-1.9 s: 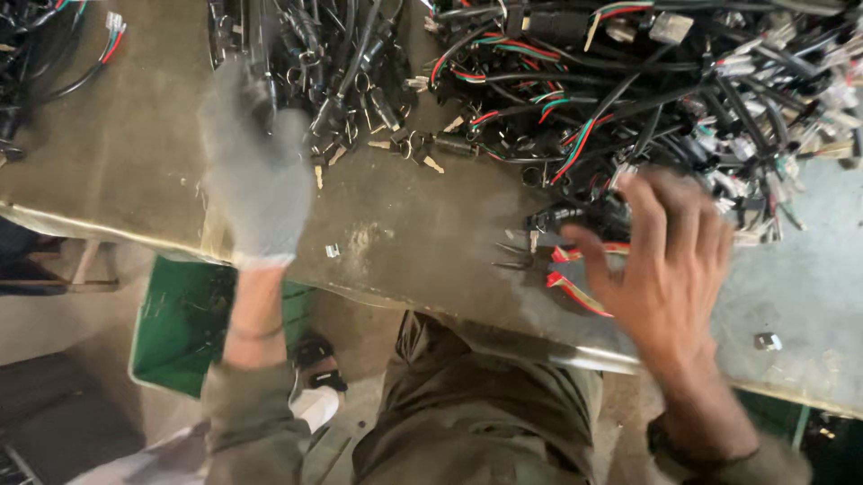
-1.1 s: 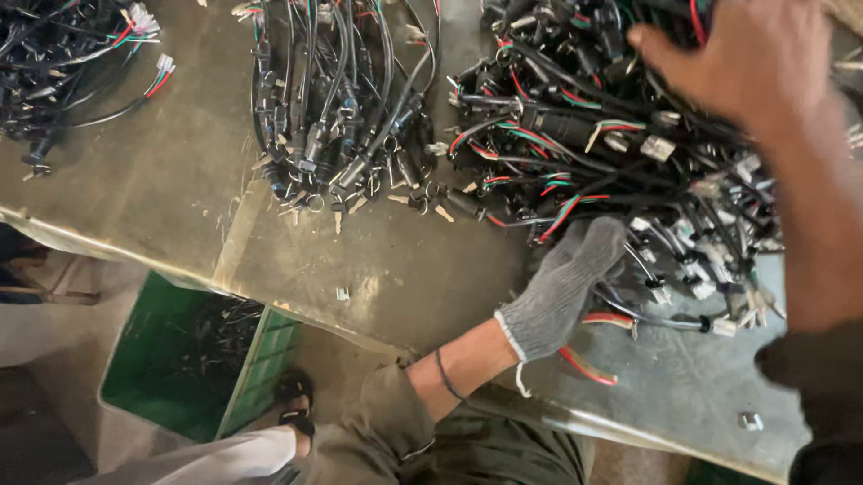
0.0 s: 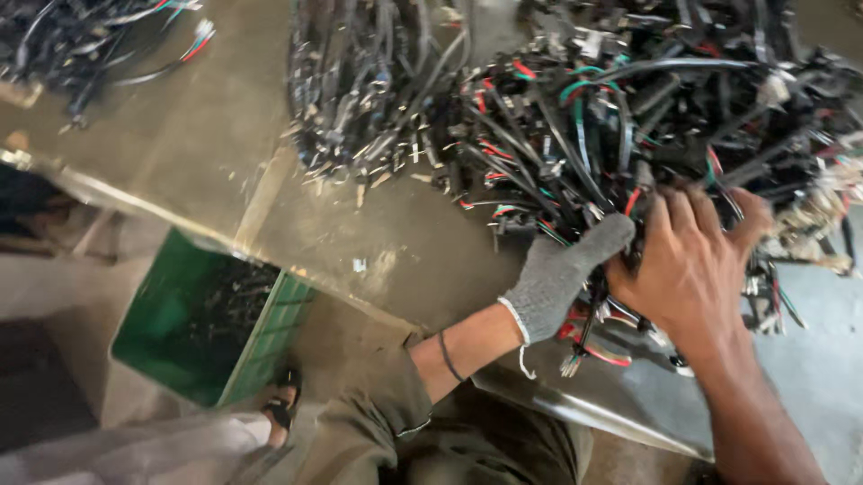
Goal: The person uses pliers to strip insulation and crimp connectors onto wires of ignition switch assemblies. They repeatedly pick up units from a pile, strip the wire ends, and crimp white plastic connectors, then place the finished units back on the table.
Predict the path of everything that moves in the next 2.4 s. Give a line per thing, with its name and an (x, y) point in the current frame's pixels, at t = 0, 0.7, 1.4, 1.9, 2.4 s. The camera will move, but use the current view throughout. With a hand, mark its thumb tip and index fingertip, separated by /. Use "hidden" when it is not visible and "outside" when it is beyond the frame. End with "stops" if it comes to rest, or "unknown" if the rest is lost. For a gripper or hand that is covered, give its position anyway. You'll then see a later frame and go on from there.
large bunch of black wired ignition switches: (587, 189) (571, 196) (482, 120) (170, 96) (156, 76)
left hand: (620, 235)/(624, 223) (589, 228)/(606, 227) (433, 64)/(428, 9) (146, 20)/(162, 13) (150, 18)/(174, 22)
right hand: (615, 242)/(656, 184) (571, 271)/(611, 241) (645, 265)/(685, 224) (728, 309)/(744, 304) (841, 119)/(801, 93)

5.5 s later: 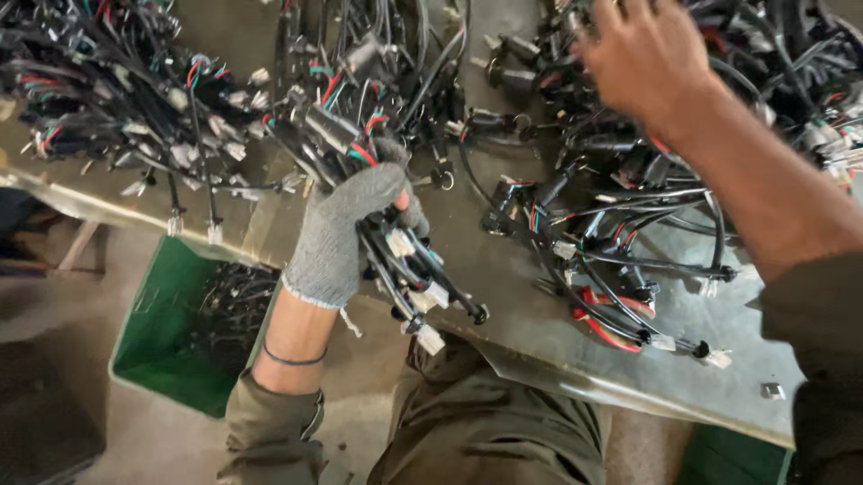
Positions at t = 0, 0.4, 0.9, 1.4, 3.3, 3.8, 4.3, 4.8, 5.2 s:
bunch of black wired ignition switches: (371, 195) (373, 198) (404, 210) (396, 219) (148, 128) stops
black ignition switch with cable: hidden (590, 114) (493, 37) (423, 178) hidden hidden hidden hidden hidden
small bunch of black switch cables: hidden hidden hidden hidden hidden hidden (850, 147) outside (831, 241)
left hand: (392, 177)/(398, 161) (398, 193)/(403, 174) (429, 194)/(437, 184) (399, 212)/(435, 204) (457, 271)/(446, 235) (502, 272)/(498, 236) (527, 273)/(563, 246) (653, 155)/(723, 120) (682, 166)/(706, 150)
right hand: (591, 58)/(585, 46) (549, 180)/(566, 165) (569, 15)/(564, 18) (428, 299)/(415, 246) (593, 103)/(598, 98) (628, 99)/(629, 95) outside outside (803, 236)/(798, 234)

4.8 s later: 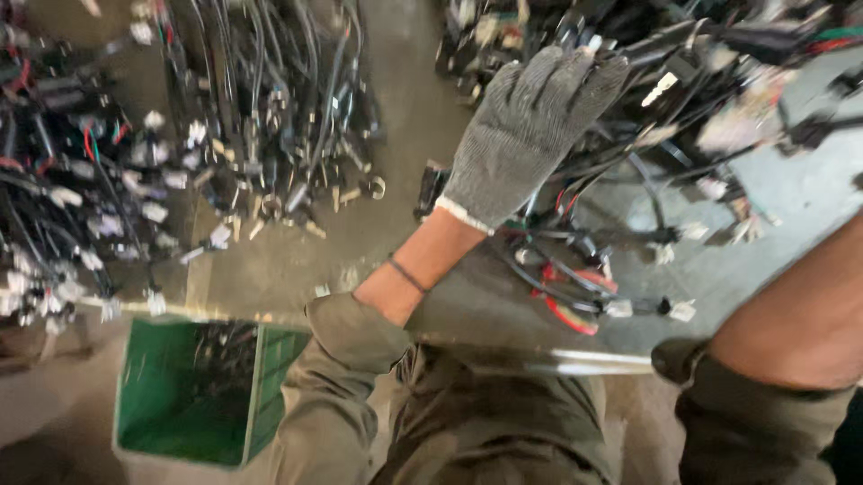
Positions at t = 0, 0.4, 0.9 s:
small bunch of black switch cables: (769, 47) (763, 162) (705, 187)
left hand: (561, 117)/(614, 66) (593, 121)/(610, 100) (561, 230)/(585, 158)
right hand: (855, 26)/(835, 41) (734, 163)/(729, 162) (669, 187)/(674, 167)

